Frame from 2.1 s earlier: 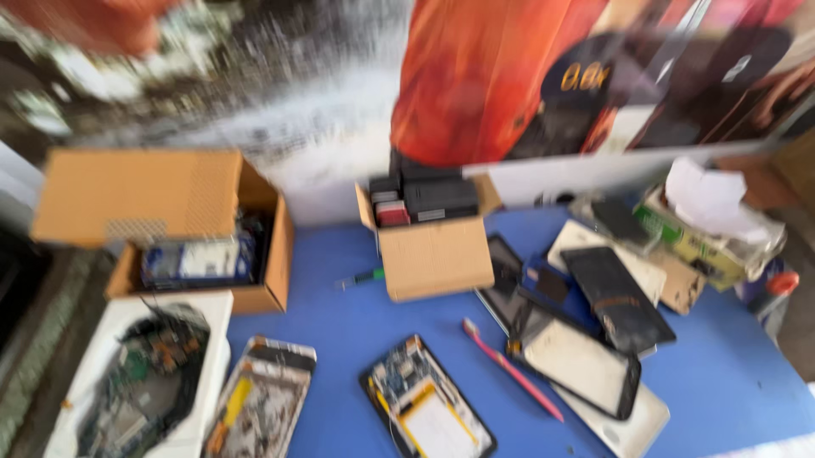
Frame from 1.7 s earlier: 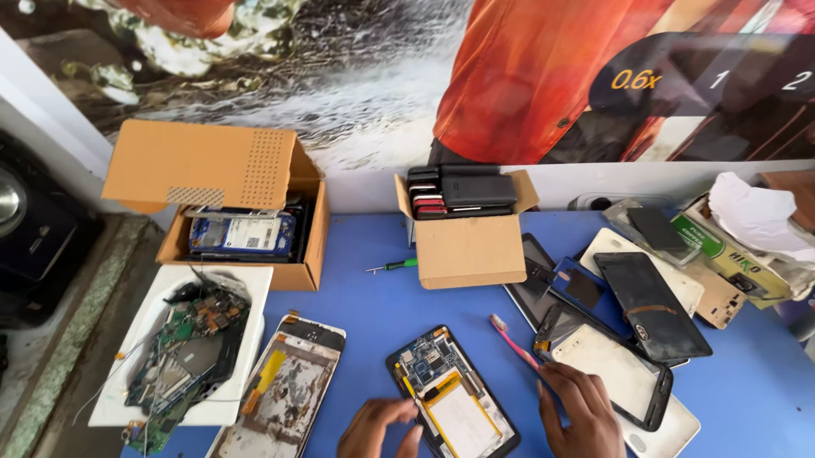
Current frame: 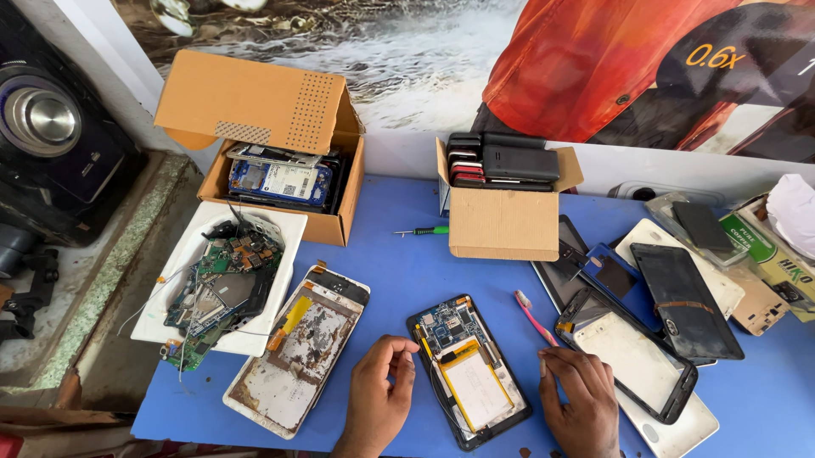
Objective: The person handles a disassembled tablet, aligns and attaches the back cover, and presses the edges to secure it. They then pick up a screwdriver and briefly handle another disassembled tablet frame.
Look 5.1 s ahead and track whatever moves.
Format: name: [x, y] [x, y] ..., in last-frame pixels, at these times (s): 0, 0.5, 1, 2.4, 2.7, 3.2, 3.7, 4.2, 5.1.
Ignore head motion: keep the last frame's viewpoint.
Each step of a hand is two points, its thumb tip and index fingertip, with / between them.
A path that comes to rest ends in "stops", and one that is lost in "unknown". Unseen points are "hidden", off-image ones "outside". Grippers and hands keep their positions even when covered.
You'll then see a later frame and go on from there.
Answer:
left hand: [409, 356]/[411, 347] [412, 356]/[413, 349] [412, 357]/[414, 348] [415, 357]/[416, 347] [439, 415]/[439, 407] [456, 447]/[456, 427] outside/[455, 435] outside/[470, 434] outside/[465, 451]

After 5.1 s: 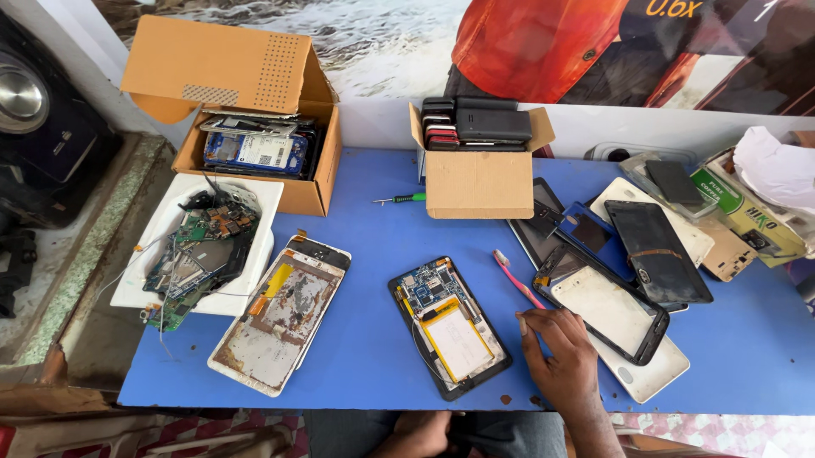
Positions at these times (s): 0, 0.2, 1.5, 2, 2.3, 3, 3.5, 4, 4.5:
left hand: [454, 442]/[455, 413] [447, 444]/[452, 423] [432, 451]/[443, 432] [443, 426]/[450, 413] [449, 428]/[453, 391] [446, 412]/[449, 396] [449, 422]/[455, 399] [441, 430]/[442, 427] [442, 440]/[445, 426]

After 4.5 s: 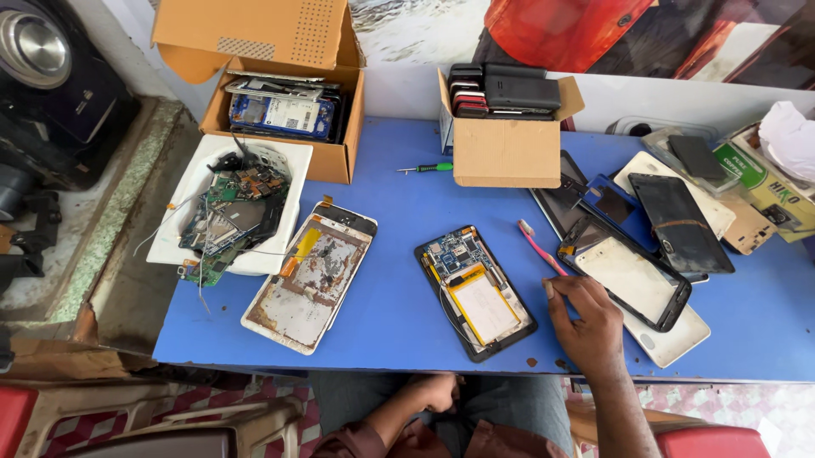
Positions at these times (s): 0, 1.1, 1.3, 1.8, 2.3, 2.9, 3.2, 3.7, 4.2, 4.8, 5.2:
left hand: [454, 410]/[457, 397] [453, 401]/[459, 396] [456, 402]/[460, 390] [458, 398]/[460, 385] [466, 392]/[464, 380] [471, 371]/[473, 355] [426, 335]/[425, 324] [377, 339]/[373, 322] [407, 358]/[405, 344] [421, 278]/[406, 243] [430, 285]/[412, 235]
right hand: [551, 288]/[551, 281] [556, 291]/[553, 285] [556, 291]/[553, 286] [561, 292]/[558, 288] [563, 295]/[560, 286] [568, 293]/[565, 284] [559, 278]/[561, 263] [546, 266]/[549, 248] [540, 283]/[539, 263] [541, 282]/[542, 265] [506, 314]/[512, 273]

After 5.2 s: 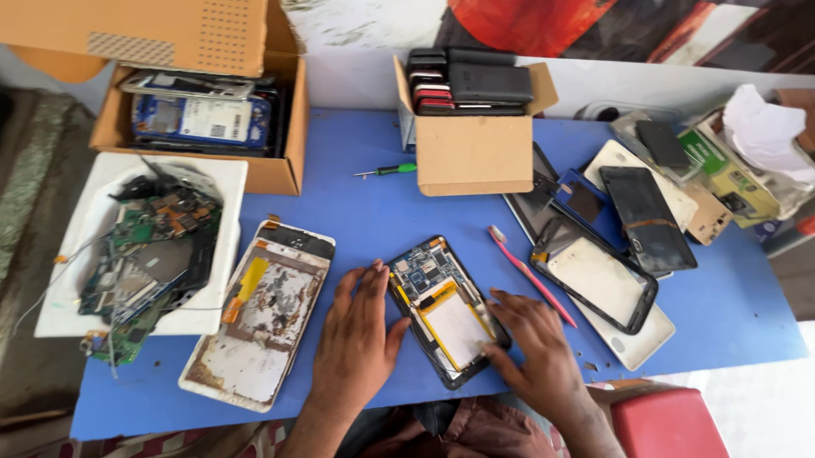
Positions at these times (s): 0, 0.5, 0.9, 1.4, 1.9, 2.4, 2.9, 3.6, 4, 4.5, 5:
left hand: [404, 319]/[381, 266] [380, 317]/[409, 284] [378, 320]/[408, 278] [382, 315]/[411, 283] [382, 316]/[411, 280] [384, 314]/[409, 279] [385, 317]/[405, 276] [389, 316]/[406, 287] [387, 318]/[406, 284] [389, 318]/[407, 283] [390, 315]/[412, 287]
right hand: [489, 345]/[495, 302] [453, 322]/[456, 267] [453, 317]/[457, 265] [515, 317]/[493, 297] [500, 322]/[476, 302] [504, 325]/[478, 308] [508, 328]/[482, 304] stops

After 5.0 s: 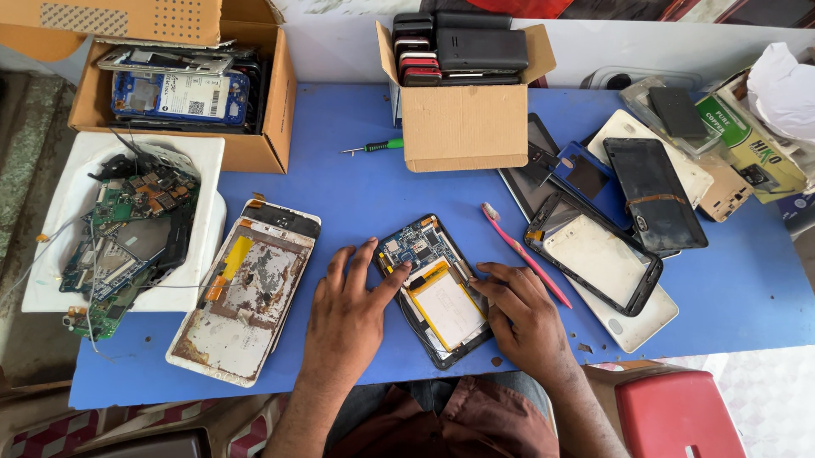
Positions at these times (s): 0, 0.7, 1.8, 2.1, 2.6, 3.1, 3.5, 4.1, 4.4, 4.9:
left hand: [381, 293]/[403, 265] [378, 294]/[401, 260] [372, 295]/[404, 257] [374, 294]/[403, 256] [373, 291]/[391, 246] [378, 289]/[383, 246] [368, 287]/[363, 249] [353, 275]/[352, 263] [368, 278]/[363, 269] [423, 340]/[412, 314]
right hand: [496, 303]/[477, 282] [496, 304]/[476, 281] [612, 351]/[610, 339] [560, 312]/[570, 287] [563, 301]/[575, 283] [550, 317]/[557, 299] [451, 371]/[459, 320] [438, 351]/[446, 339] [526, 301]/[526, 280] [513, 294]/[514, 277]

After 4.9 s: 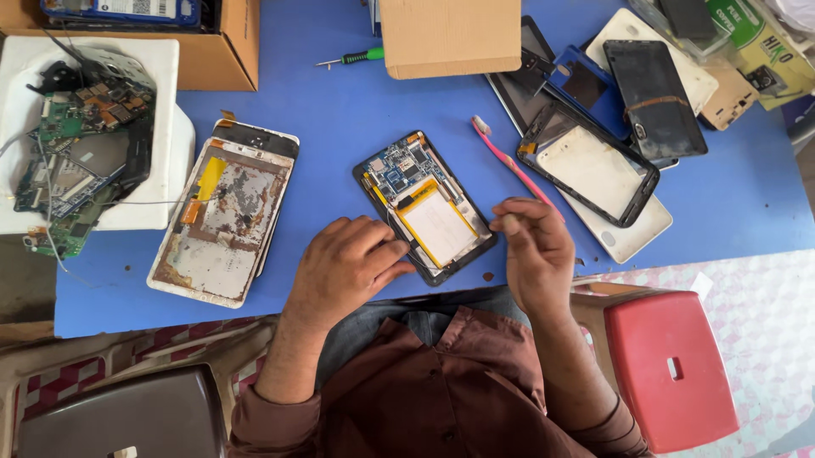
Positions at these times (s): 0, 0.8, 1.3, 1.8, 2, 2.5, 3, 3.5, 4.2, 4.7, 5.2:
left hand: [413, 274]/[401, 248] [439, 291]/[431, 249] [438, 282]/[431, 253] [439, 280]/[430, 259] [436, 278]/[427, 264] [439, 275]/[435, 256] [445, 274]/[436, 257] [438, 274]/[438, 261] [442, 271]/[437, 267] [455, 279]/[452, 252] [459, 305]/[450, 265]
right hand: [507, 223]/[508, 205] [460, 272]/[459, 255] [459, 275]/[461, 261] [463, 269]/[466, 262] [464, 266]/[466, 259] [460, 269]/[465, 258] [462, 272]/[466, 260] [462, 271]/[465, 263] [479, 246]/[476, 226] [562, 208]/[567, 193] [531, 217]/[535, 204]

